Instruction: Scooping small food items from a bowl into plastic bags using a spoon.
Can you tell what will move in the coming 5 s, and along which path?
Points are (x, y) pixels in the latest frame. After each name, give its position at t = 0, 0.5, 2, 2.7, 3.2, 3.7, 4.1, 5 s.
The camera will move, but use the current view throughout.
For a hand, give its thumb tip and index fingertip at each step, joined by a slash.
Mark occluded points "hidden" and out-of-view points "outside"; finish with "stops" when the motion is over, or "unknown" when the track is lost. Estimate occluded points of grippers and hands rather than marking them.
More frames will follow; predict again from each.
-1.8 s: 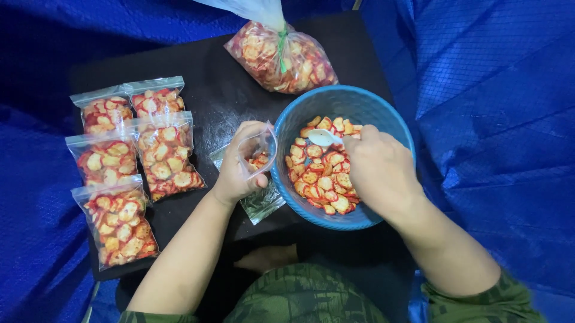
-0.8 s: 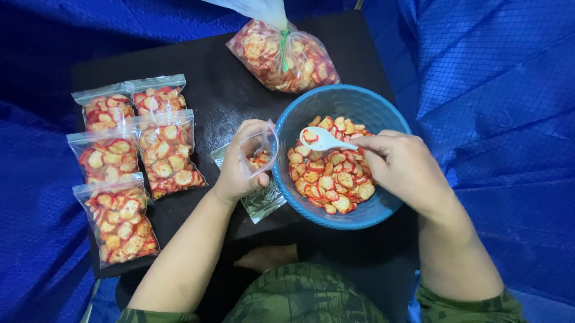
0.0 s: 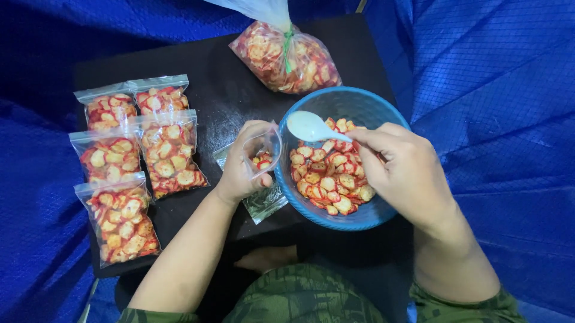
white plastic spoon: (323, 132) (321, 149) (349, 151) (336, 140) (323, 150) (322, 161) (330, 148) (332, 156)
right hand: (362, 148)/(352, 135) (351, 150)/(339, 148) (387, 157)/(371, 154) (358, 148)/(353, 152) (353, 147)/(345, 150) (355, 153)/(345, 156) (367, 149)/(355, 148) (365, 155)/(354, 155)

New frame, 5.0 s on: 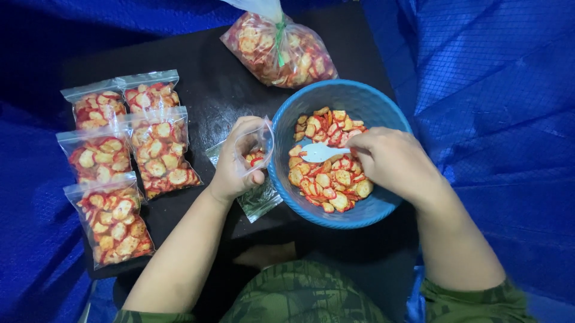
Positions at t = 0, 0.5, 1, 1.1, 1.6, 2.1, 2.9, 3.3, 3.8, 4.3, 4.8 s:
white plastic spoon: (327, 152) (354, 141) (329, 147) (325, 146) (343, 136) (325, 151) (291, 119) (326, 141) (332, 146) (318, 154) (326, 149)
left hand: (264, 190)/(271, 122) (264, 189)/(271, 122) (265, 189)/(270, 123) (264, 189)/(271, 123) (264, 189)/(270, 122) (264, 190)/(270, 123) (264, 183)/(270, 123) (248, 170)/(257, 116) (246, 183)/(257, 117) (245, 180)/(256, 116) (244, 179)/(255, 113)
right hand: (361, 150)/(349, 150) (388, 143)/(376, 145) (364, 144)/(351, 144) (361, 144)/(348, 143) (376, 137)/(358, 139) (360, 146)/(347, 146) (344, 137)/(326, 117) (360, 154)/(350, 139) (358, 152)/(349, 152) (352, 157)/(340, 156) (360, 153)/(346, 153)

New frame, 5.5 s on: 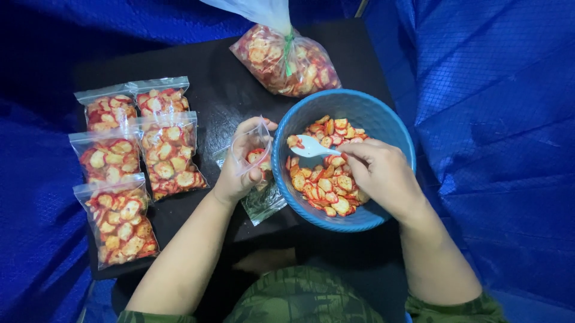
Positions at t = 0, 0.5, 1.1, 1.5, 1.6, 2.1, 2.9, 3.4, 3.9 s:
white plastic spoon: (317, 149) (315, 132) (277, 130) (324, 126) (332, 134) (330, 158) (329, 141) (316, 154) (317, 153)
right hand: (351, 158)/(340, 150) (358, 142)/(340, 138) (327, 153)/(311, 131) (365, 145)/(350, 133) (368, 146)/(355, 141) (372, 164)/(353, 160) (356, 149)/(347, 148) (350, 156)/(337, 155) (356, 164)/(341, 156)

